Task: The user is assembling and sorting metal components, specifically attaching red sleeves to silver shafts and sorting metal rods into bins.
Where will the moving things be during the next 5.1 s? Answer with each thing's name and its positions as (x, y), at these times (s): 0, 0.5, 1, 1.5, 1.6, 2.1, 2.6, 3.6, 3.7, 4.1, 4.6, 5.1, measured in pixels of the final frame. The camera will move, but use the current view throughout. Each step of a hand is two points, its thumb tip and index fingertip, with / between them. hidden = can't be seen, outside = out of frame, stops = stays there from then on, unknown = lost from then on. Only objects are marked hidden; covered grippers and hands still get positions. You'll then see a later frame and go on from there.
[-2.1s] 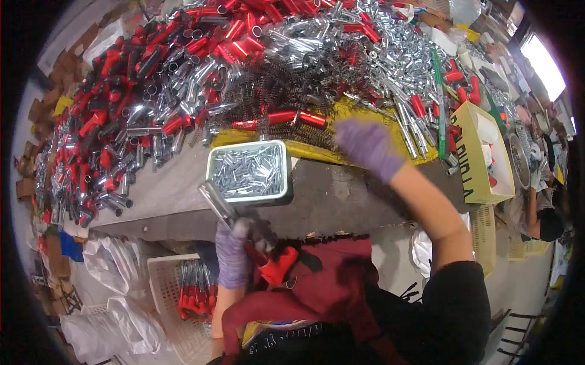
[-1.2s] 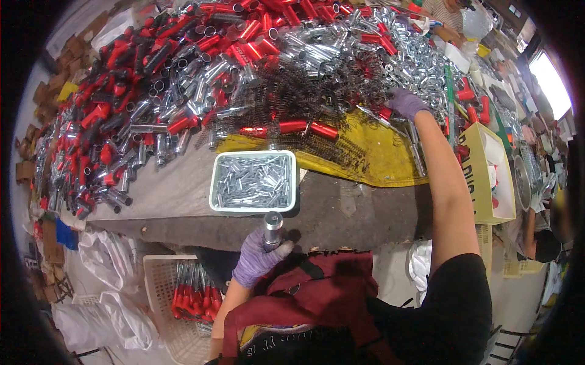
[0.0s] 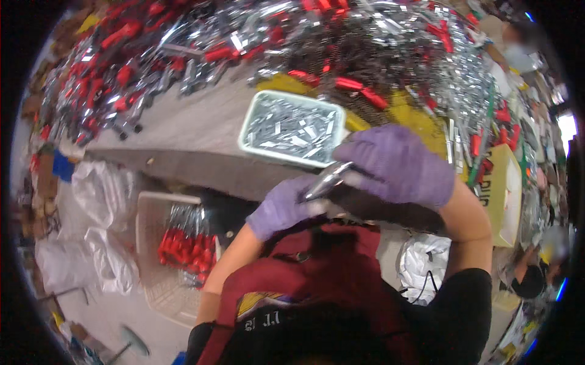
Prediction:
red-handled chrome tool: (318, 189) (308, 191) (310, 185) (317, 184) (319, 186) (325, 195) (325, 196) (314, 265) (294, 257) (312, 275) (323, 290) (277, 254)
small silver metal insert: hidden hidden hidden (345, 162) (345, 167) (350, 183) (352, 185) hidden hidden hidden hidden hidden
left hand: (326, 208)/(324, 189) (312, 211)/(312, 191) (314, 204)/(315, 183) (325, 200)/(327, 190) (327, 201)/(326, 189) (329, 213)/(327, 194) (330, 215)/(326, 196) (340, 259)/(345, 232) (329, 259)/(331, 234) (328, 254)/(325, 240) (332, 295)/(336, 277) (260, 232)/(264, 240)
right hand: (349, 177)/(342, 155) (359, 168)/(344, 144) (461, 80)/(458, 71) (361, 166)/(346, 132) (353, 182)/(333, 153) (349, 189)/(332, 163) (348, 201)/(347, 174) (305, 315)/(293, 304) (274, 290)/(273, 278) (285, 307)/(278, 300) (310, 319)/(312, 308) (313, 265)/(312, 229)

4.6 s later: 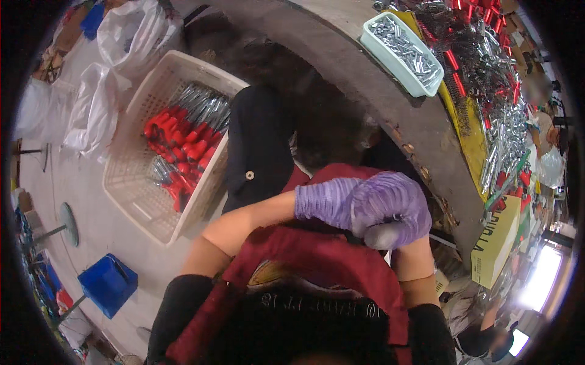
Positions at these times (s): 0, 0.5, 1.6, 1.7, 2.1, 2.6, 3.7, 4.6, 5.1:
red-handled chrome tool: (379, 212) (330, 154) (344, 172) (343, 169) (338, 165) (335, 173) (366, 167) (231, 170) (175, 195)
left hand: (374, 229)/(379, 212) (331, 116)/(324, 130) (348, 177)/(347, 184) (347, 176)/(344, 181) (378, 186)/(379, 166) (353, 190)/(354, 182) (319, 108)/(316, 109) (129, 128)/(159, 99) (175, 184)/(176, 184)
right hand: (372, 236)/(369, 227) (364, 186)/(384, 144) (347, 183)/(353, 169) (347, 178)/(352, 165) (339, 169)/(335, 161) (323, 152)/(324, 145) (393, 191)/(385, 187) (313, 165)/(286, 186) (272, 194)/(271, 187)

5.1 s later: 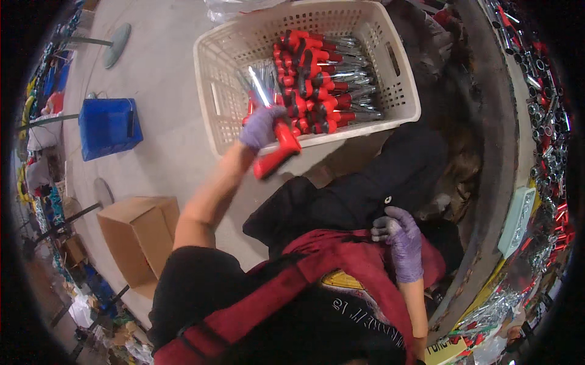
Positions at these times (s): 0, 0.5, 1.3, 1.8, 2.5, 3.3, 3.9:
red-handled chrome tool: (277, 123) (256, 111) hidden hidden hidden hidden hidden
left hand: (286, 114)/(288, 115) (265, 129)/(267, 125) (510, 160)/(514, 149) (538, 107)/(543, 105) (520, 144)/(534, 137) (505, 204)/(517, 196) (496, 270)/(491, 263)
right hand: (389, 224)/(384, 213) (376, 219)/(371, 209) (472, 269)/(474, 264) (456, 272)/(461, 270) (483, 305)/(482, 306) (474, 303)/(476, 306) (493, 296)/(499, 293)

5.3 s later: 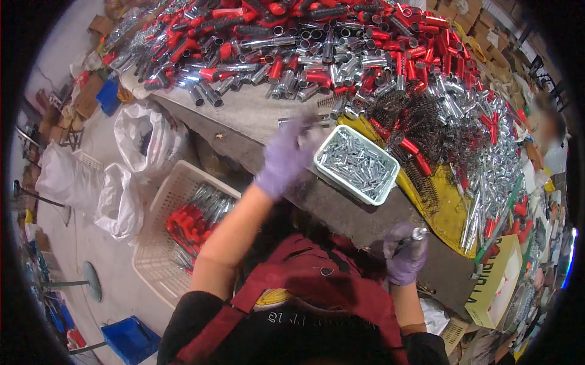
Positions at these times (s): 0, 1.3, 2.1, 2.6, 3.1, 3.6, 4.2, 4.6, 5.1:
wide chrome tube: (302, 121) (302, 121) (302, 121) (302, 121) (302, 121) (302, 121) (302, 121) (305, 121) (347, 159)
silver metal shaft: (409, 240) (283, 243) (337, 276) (350, 247) (331, 238) (333, 230) (320, 232) (273, 208) (292, 217)
left hand: (318, 140)/(311, 117) (262, 222)/(276, 227) (342, 291)/(350, 279) (345, 266)/(347, 267) (329, 243)/(338, 246) (332, 241)/(333, 241) (324, 242)/(323, 223) (266, 212)/(279, 203) (278, 210)/(296, 213)
right hand: (416, 240)/(396, 235) (300, 266)/(296, 240) (341, 270)/(357, 270) (410, 225)/(426, 216) (449, 191)/(449, 187) (454, 194)/(450, 191) (334, 208)/(336, 203) (319, 124)/(313, 113) (366, 127)/(368, 123)

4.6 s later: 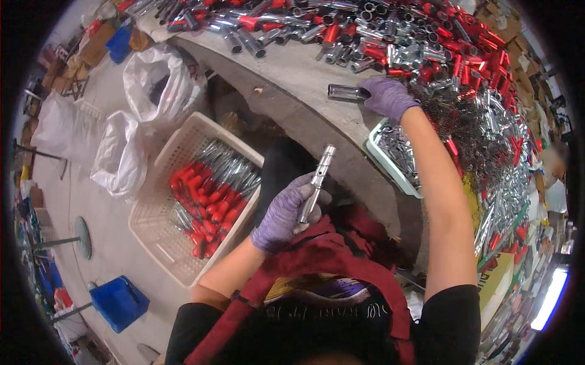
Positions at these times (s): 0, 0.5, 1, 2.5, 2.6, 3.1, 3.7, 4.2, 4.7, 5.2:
wide chrome tube: (355, 93) (412, 148) (380, 218) (364, 221) (363, 223) (374, 233) (348, 213) (362, 223) (349, 245) (345, 246)
silver metal shaft: (317, 182) (336, 195) (359, 237) hidden hidden hidden hidden hidden hidden hidden
red metal sleeve: (452, 146) (452, 146) (452, 146) (452, 146) (452, 146) (452, 146) (458, 146) (460, 175) (370, 234) (362, 228)
left hand: (311, 186)/(321, 176) (325, 186)/(338, 190) (360, 218)/(369, 219) (368, 226)/(368, 214) (368, 228)/(368, 218) (366, 250)/(369, 224) (345, 219)/(349, 219) (359, 238)/(359, 227) (363, 247)/(361, 239) (353, 251)/(357, 236)
right hand: (368, 100)/(362, 87) (435, 121)/(433, 117) (399, 178)/(397, 173) (381, 224)/(379, 214) (379, 225)/(378, 216) (387, 234)/(391, 216) (456, 149)/(467, 130) (465, 188)/(471, 167) (389, 241)/(388, 212) (442, 182)/(446, 175)

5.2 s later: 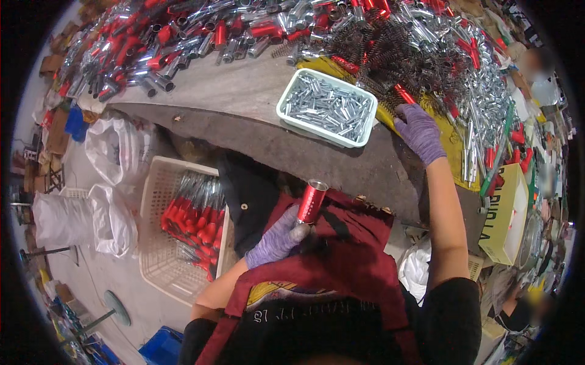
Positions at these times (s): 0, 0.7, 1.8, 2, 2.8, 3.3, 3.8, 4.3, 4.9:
wide chrome tube: (303, 225) (303, 148) (275, 114) (274, 110) (286, 120) (292, 126) (298, 129) (294, 133) (294, 138)
red metal sleeve: (312, 202) (324, 132) (272, 81) (275, 81) (305, 105) (311, 115) (317, 118) (308, 123) (312, 130)
dark coil spring: hidden (356, 120) (302, 76) (301, 73) (337, 98) (345, 112) hidden hidden hidden
red and black pistol-grip handle: hidden hidden outside outside (372, 64) (369, 90) (365, 108) (358, 111) (360, 117)
left hand: (307, 228)/(317, 211) (324, 164)/(315, 123) (294, 119)/(274, 90) (290, 112)/(283, 99) (304, 133)/(294, 112) (304, 141)/(298, 114) (312, 145)/(303, 119) (307, 148)/(300, 120) (306, 148)/(294, 123)
right hand: (399, 121)/(402, 111) (368, 126)/(354, 110) outside outside (383, 85)/(380, 44) (385, 119)/(359, 72) (368, 133)/(357, 97) (356, 136)/(351, 99) (353, 143)/(356, 109)

